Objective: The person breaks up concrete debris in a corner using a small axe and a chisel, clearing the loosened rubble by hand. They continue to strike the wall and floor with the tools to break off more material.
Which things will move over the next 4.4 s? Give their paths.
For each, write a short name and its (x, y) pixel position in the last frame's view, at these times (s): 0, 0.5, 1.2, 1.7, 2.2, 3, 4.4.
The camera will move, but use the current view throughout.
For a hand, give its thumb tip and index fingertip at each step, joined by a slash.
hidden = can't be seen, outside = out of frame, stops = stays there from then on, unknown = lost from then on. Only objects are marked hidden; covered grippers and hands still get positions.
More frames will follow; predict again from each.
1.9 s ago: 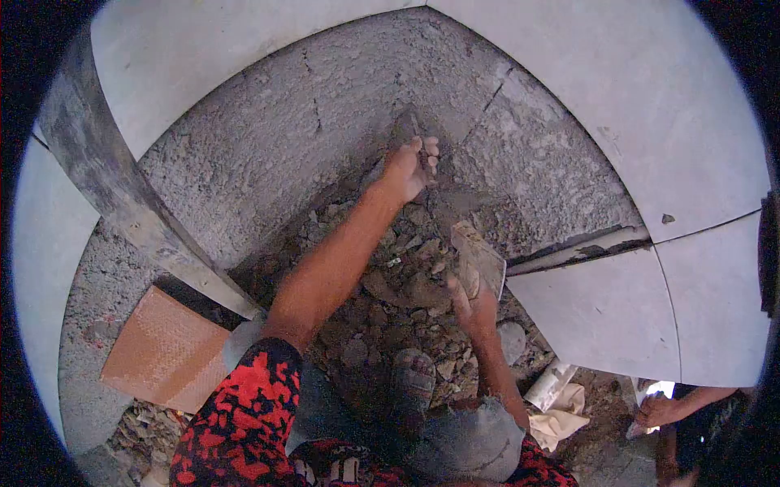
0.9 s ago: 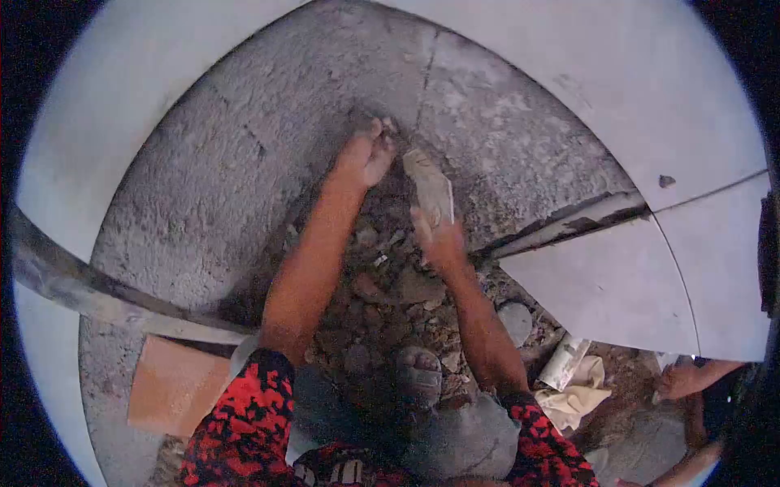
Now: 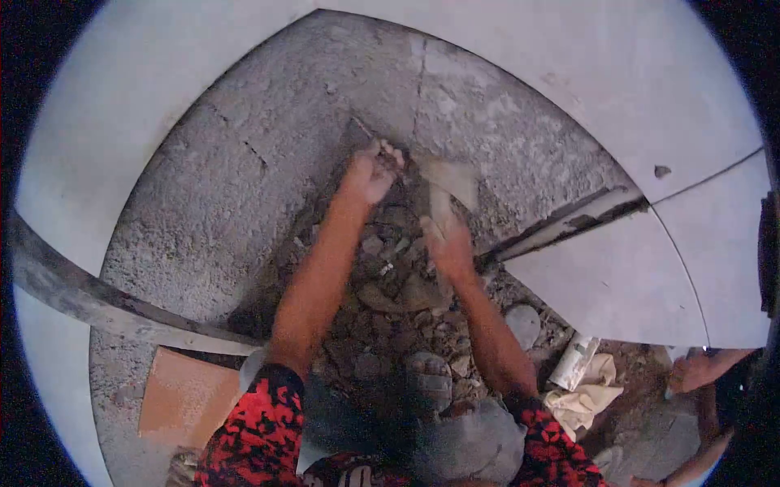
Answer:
small axe with wooden handle: (444, 198) (496, 296) (473, 280) (394, 230) (396, 196) (444, 288) (455, 295)
thin metal chisel: (377, 142) (349, 154) (365, 143) (353, 138) (352, 138) (354, 142) (360, 146)
left hand: (377, 139)/(384, 142) (358, 168)/(364, 169) (363, 145)/(380, 140) (342, 115)/(354, 125) (346, 123)/(358, 126) (338, 121)/(350, 128) (356, 142)/(368, 136)
right hand: (423, 221)/(438, 214) (478, 323)/(487, 312) (438, 311)/(450, 295) (400, 240)/(404, 212) (410, 238)/(418, 217) (411, 247)/(416, 217) (442, 322)/(449, 305)

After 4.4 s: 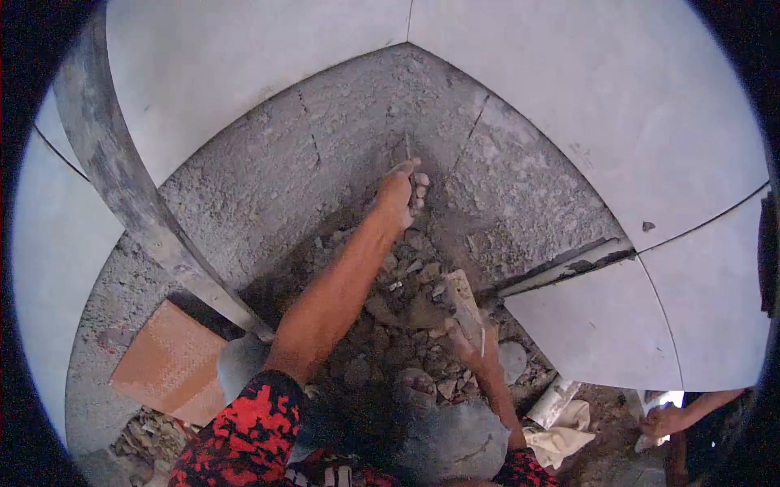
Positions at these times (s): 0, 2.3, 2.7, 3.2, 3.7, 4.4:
small axe with wooden handle: (464, 310) (480, 305) (459, 214) (499, 334) (389, 264) (451, 249)
thin metal chisel: (409, 168) (425, 158) (428, 161) (424, 148) (417, 156) (430, 150)
left hand: (408, 163)/(417, 161) (421, 145)/(429, 148) (421, 143)/(431, 147) (431, 140)/(439, 145) (424, 137)/(426, 147) (432, 145)/(437, 153)
right hand: (450, 331)/(458, 319) (435, 266)/(444, 250) (448, 249)/(457, 244) (470, 335)/(478, 320) (416, 270)/(433, 249) (453, 274)/(473, 255)

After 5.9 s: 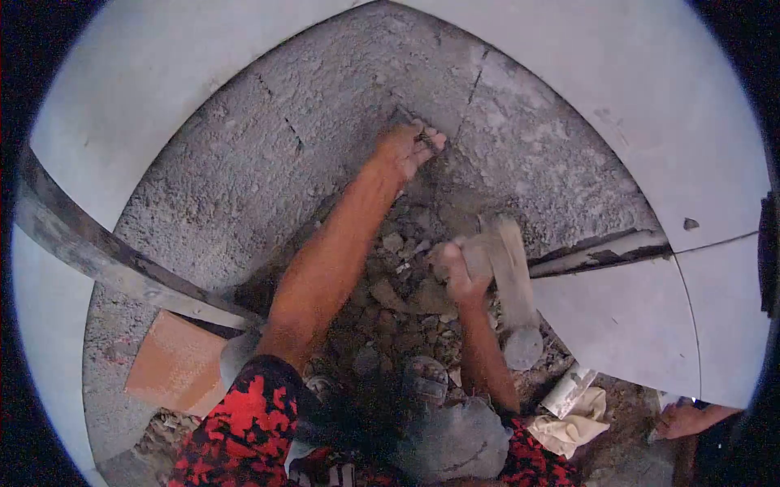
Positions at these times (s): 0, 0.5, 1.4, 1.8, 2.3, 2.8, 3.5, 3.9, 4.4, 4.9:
small axe with wooden handle: (497, 264) (440, 190) (485, 301) (485, 302) (479, 298) (471, 299) (451, 282) (453, 291) (448, 293) (422, 219)
thin metal chisel: (420, 131) (415, 125) (396, 145) (415, 122) (385, 172) (385, 208) (388, 161) (392, 127) (387, 128) (375, 123)
left hand: (416, 126)/(420, 126) (415, 119)/(423, 121) (403, 162)/(404, 162) (414, 128)/(423, 126) (381, 160)/(395, 166) (391, 207)/(390, 199) (388, 150)/(403, 154) (389, 115)/(410, 115) (379, 104)/(404, 102) (367, 100)/(389, 98)
right hand: (448, 245)/(454, 234) (435, 222)/(445, 219) (457, 304)/(459, 296) (461, 315)/(458, 305) (454, 315)/(462, 303) (448, 324)/(451, 313) (439, 316)/(457, 290) (446, 320)/(460, 302) (436, 299)/(448, 275) (432, 248)/(445, 227)

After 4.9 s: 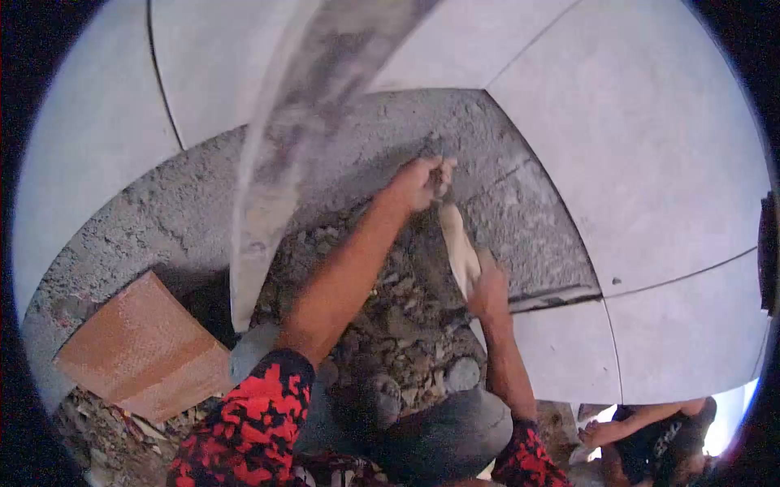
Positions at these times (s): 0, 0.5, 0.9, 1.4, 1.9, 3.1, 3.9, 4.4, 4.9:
small axe with wooden handle: (461, 253) (503, 340) (491, 258) (518, 282) (509, 303) (509, 276) (489, 199) (511, 222) (452, 322)
thin metal chisel: (439, 174) (454, 171) (463, 169) (464, 165) (466, 164) (471, 163) (463, 154) (471, 147) (446, 179)
left hand: (440, 155)/(457, 162) (450, 153)/(463, 156) (456, 152)/(465, 157) (457, 149)/(467, 153) (458, 150)/(466, 153) (460, 151)/(474, 153) (466, 138)/(474, 150) (461, 137)/(469, 140) (463, 189)/(450, 184)
right hand: (464, 275)/(476, 263) (468, 281)/(476, 273) (472, 263)/(475, 265) (481, 259)/(480, 263) (484, 253)/(483, 261) (463, 259)/(471, 261) (468, 239)/(483, 237) (484, 241)/(498, 239) (438, 348)/(449, 339)

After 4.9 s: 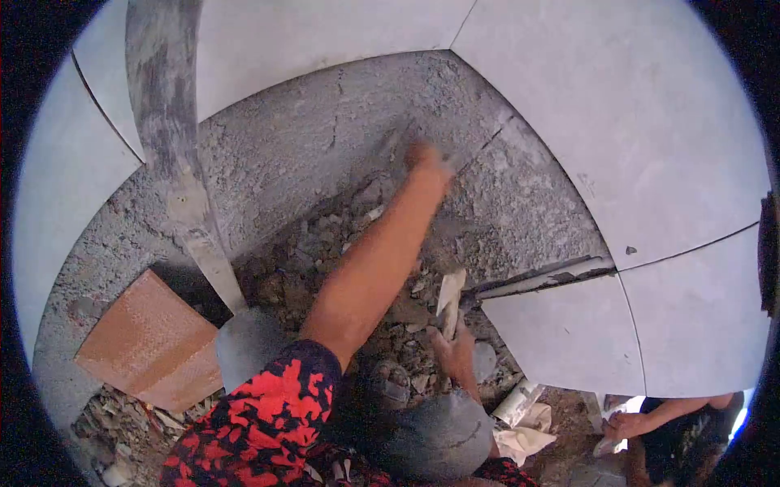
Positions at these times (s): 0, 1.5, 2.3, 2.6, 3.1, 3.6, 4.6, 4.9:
small axe with wooden handle: (450, 304) (542, 285) (517, 273) (530, 304) (452, 222) (467, 274) (496, 292) (499, 269)
thin metal chisel: (429, 151) (429, 142) (448, 142) (441, 143) (424, 147) (429, 151) (435, 145) (438, 144)
left hand: (447, 159)/(435, 157) (428, 133)/(437, 137) (442, 126)/(450, 133) (436, 125)/(443, 132) (423, 138)/(431, 147) (431, 141)/(445, 153) (430, 127)/(439, 132) (429, 128)/(440, 135)
right hand: (433, 333)/(447, 323) (483, 250)/(492, 239) (459, 233)/(467, 231) (469, 246)/(472, 236) (435, 248)/(444, 243) (440, 289)/(443, 283) (447, 245)/(455, 237) (462, 240)/(471, 228)

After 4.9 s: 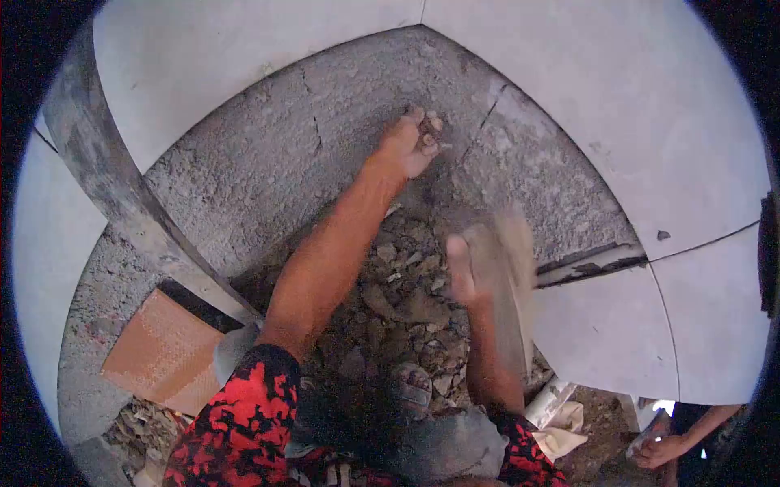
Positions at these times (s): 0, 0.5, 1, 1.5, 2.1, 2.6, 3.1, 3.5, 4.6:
small axe with wooden handle: (502, 268) (463, 186) (481, 250) (478, 278) (471, 269) (499, 232) (491, 254) (463, 192) (474, 294)
thin metal chisel: (429, 129) (433, 125) (407, 147) (413, 148) (423, 134) (436, 131) (435, 130) (430, 127) (416, 144)
left hand: (417, 114)/(429, 119) (420, 109)/(433, 114) (412, 140)/(421, 148) (412, 142)/(426, 151) (422, 118)/(438, 127) (427, 104)/(443, 112) (426, 109)/(440, 119) (427, 111)/(439, 119) (413, 124)/(431, 128)
right hand: (454, 237)/(467, 221) (440, 207)/(453, 203) (439, 266)/(448, 257) (444, 293)/(451, 288) (440, 287)/(448, 282) (459, 220)/(461, 214) (442, 227)/(454, 226) (447, 222)/(458, 220) (445, 311)/(453, 310)

